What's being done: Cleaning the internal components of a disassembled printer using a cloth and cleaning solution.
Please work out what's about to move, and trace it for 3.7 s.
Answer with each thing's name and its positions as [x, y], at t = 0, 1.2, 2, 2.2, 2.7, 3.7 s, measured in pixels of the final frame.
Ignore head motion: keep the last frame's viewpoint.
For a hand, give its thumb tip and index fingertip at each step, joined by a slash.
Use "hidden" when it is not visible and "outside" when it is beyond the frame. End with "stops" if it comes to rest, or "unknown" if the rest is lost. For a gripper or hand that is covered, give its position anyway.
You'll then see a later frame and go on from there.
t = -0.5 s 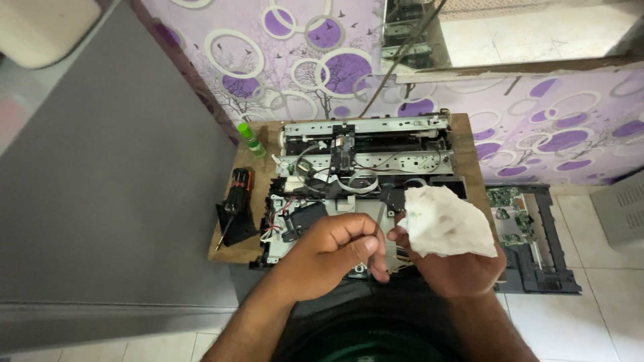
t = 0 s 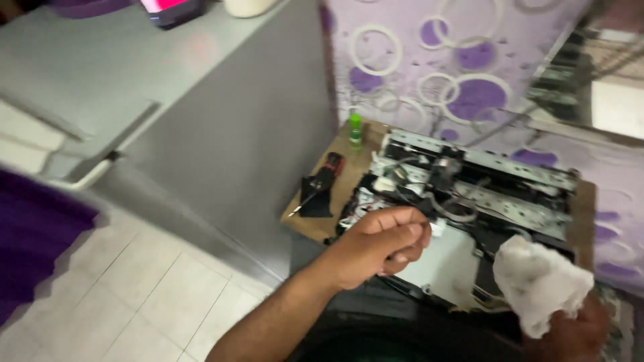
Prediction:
stained white cloth: [538, 282] [441, 268] [443, 285] [435, 266] [424, 248] [432, 254]
thin gray plastic strip: hidden [312, 260] [403, 248] [399, 246] [369, 231] [338, 201]
left hand: [421, 228]/[426, 245] [334, 207]/[340, 219] [416, 262]/[426, 266] [414, 264]/[425, 267] [367, 231]/[383, 227] [399, 244]/[413, 263]
right hand: [576, 289]/[562, 270] [473, 268]/[476, 256] [463, 322]/[453, 290] [476, 316]/[479, 271] [433, 278]/[442, 258] outside/[378, 322]

